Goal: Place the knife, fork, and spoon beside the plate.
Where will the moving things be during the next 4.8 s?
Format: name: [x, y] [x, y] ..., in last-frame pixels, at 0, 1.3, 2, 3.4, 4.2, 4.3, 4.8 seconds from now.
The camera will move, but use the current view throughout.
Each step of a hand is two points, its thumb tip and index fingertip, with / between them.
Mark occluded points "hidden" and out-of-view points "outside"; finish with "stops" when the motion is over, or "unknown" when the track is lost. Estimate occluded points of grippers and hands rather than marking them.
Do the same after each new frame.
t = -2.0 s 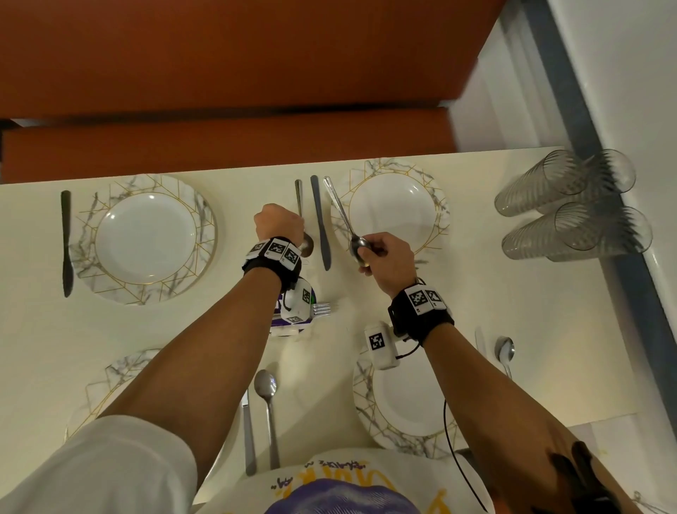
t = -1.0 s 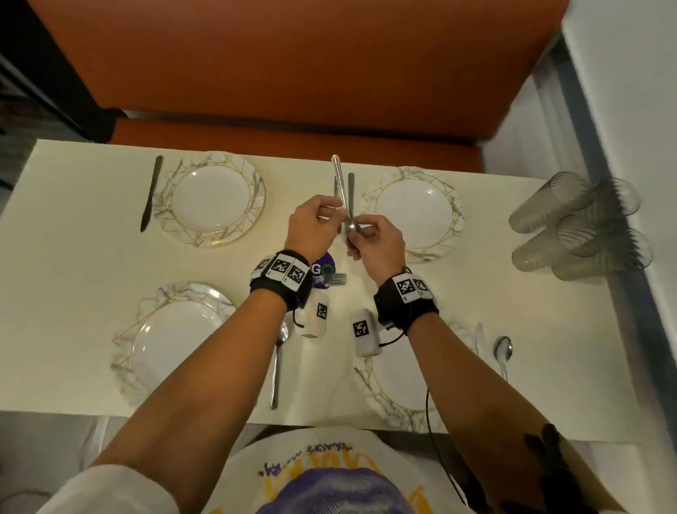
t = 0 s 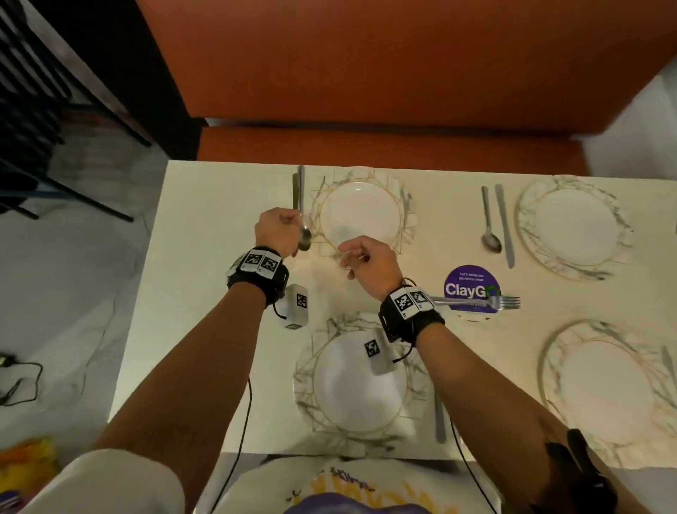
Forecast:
shiny metal spoon: [303, 210] [280, 211] stops
bunch of metal forks: [478, 302] [478, 302] [478, 302] [505, 272] [349, 351] [339, 357] [334, 371]
metal fork: hidden hidden hidden hidden [318, 342] [294, 348] [277, 380]
left hand: [294, 219]/[298, 214] [273, 215]/[272, 223] [354, 225]/[356, 227] [486, 276]/[479, 276] [316, 346]/[320, 345] [292, 348]/[297, 347] [274, 377]/[280, 376]
right hand: [354, 263]/[342, 254] [365, 258]/[352, 252] [425, 271]/[416, 264] [502, 254]/[494, 254] [355, 324]/[350, 317] [346, 328]/[340, 322] [342, 338]/[336, 337]

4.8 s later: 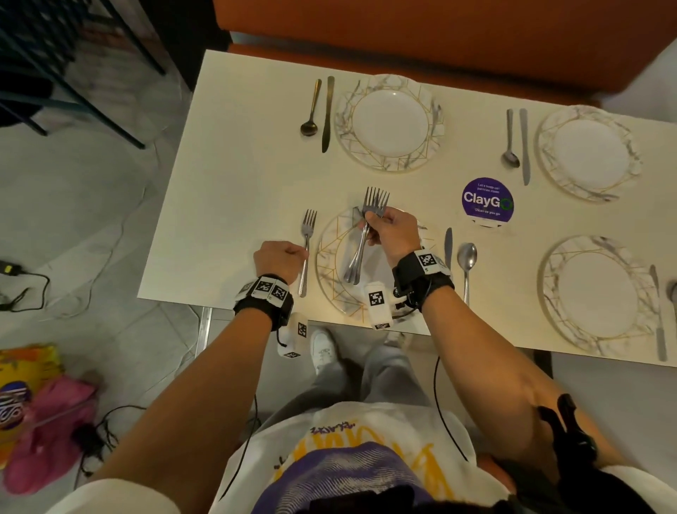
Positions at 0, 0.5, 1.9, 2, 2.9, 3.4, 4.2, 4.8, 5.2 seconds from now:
bunch of metal forks: [364, 235] [372, 240] [396, 224] [409, 215] [528, 229] [557, 269] [570, 262] [569, 233] [558, 192]
metal fork: hidden hidden hidden hidden [508, 237] [511, 280] [523, 289] stops
left hand: [301, 253]/[307, 253] [304, 256]/[304, 256] [393, 214]/[395, 221] [417, 214]/[421, 222] [515, 236]/[512, 235] [513, 283]/[515, 282] [524, 290]/[528, 292] [591, 252]/[582, 248] [582, 195]/[570, 181]
right hand: [370, 217]/[365, 215] [378, 221]/[374, 223] [406, 204]/[402, 207] [423, 196]/[419, 198] [556, 207]/[547, 205] [590, 247]/[582, 246] [604, 241]/[595, 241] [605, 216]/[597, 216] [615, 210]/[615, 207]

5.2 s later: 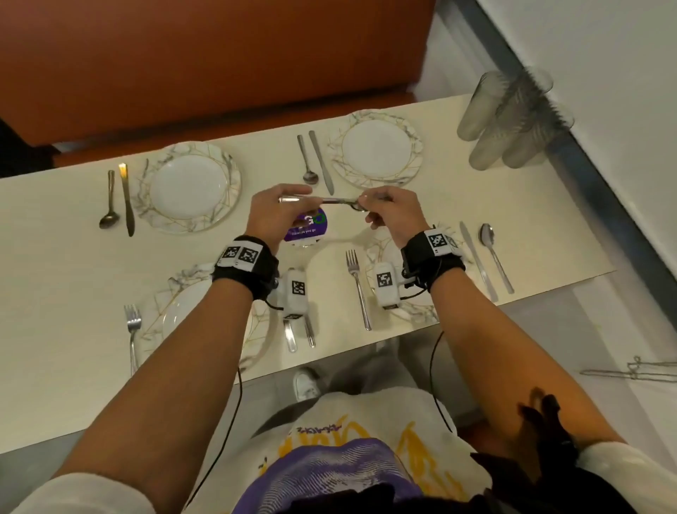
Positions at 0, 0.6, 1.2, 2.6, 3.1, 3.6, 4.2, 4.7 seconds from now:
bunch of metal forks: [328, 200] [388, 153] hidden hidden hidden hidden hidden hidden
metal fork: hidden hidden [404, 153] [392, 160] [390, 159] [391, 150] [319, 150] [242, 167]
left hand: [319, 204]/[310, 194] [385, 141]/[377, 135] [401, 144]/[400, 140] [387, 148]/[383, 147] [385, 148]/[382, 145] [386, 145]/[384, 139] [319, 178]/[320, 173] [247, 192]/[247, 187]
right hand: [363, 202]/[363, 200] [396, 161]/[398, 165] [441, 146]/[434, 149] [427, 142]/[429, 151] [426, 143]/[428, 151] [413, 113]/[411, 119] [319, 117]/[320, 122] [244, 171]/[243, 168]

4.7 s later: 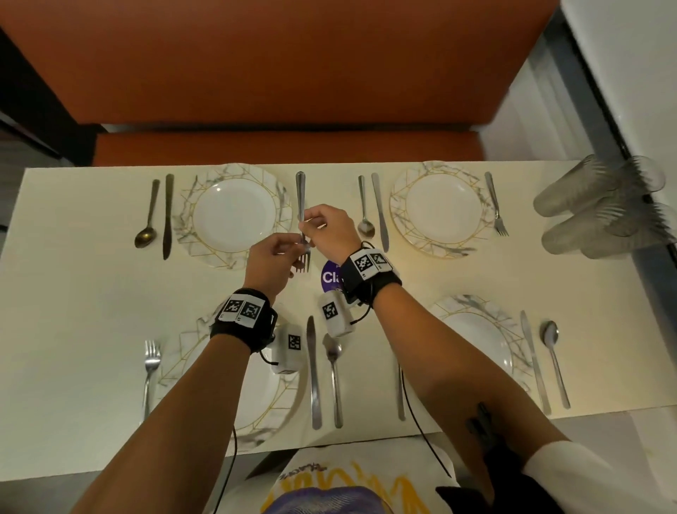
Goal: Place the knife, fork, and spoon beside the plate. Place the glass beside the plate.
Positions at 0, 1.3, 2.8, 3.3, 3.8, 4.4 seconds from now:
ribbed clear glass: [587, 227] [587, 227] [587, 227] [587, 226] [546, 226] [280, 248]
ribbed clear glass: [638, 230] [638, 230] [638, 230] [635, 230] [595, 242] [342, 267]
left hand: [301, 247]/[301, 242] [271, 261]/[278, 258] [649, 233]/[648, 194] [617, 236]/[639, 210] [601, 231]/[579, 190] [299, 245]/[257, 212]
right hand: [302, 223]/[301, 218] [303, 214]/[304, 222] [674, 228]/[659, 211] [645, 238]/[658, 203] [607, 241]/[618, 204] [332, 283]/[344, 233]

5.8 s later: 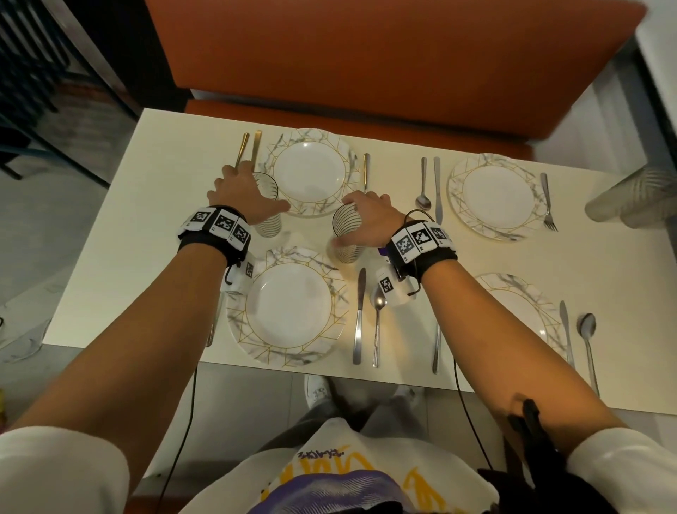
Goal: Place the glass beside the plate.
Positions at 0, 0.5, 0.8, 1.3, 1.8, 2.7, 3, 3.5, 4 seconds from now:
ribbed clear glass: [264, 205] [249, 202] stops
ribbed clear glass: [624, 194] [624, 194] [624, 194] [624, 194] [631, 192] [522, 212] [495, 226] [494, 235] [504, 235]
ribbed clear glass: [656, 207] [656, 207] [656, 207] [656, 207] [662, 199] [586, 242] [579, 263] [590, 267] [598, 269]
left hand: [287, 205]/[245, 168] [408, 175]/[390, 149] [556, 179]/[543, 167] outside/[671, 153] [663, 200]/[661, 160] [549, 222]/[534, 174] [519, 244]/[497, 194] [510, 252]/[490, 205] [527, 256]/[491, 196]
right hand: [332, 242]/[346, 201] [438, 205]/[446, 190] [570, 205]/[573, 199] outside outside [596, 244]/[623, 212] [584, 270]/[607, 236] [587, 276]/[610, 238] [587, 267]/[613, 234]

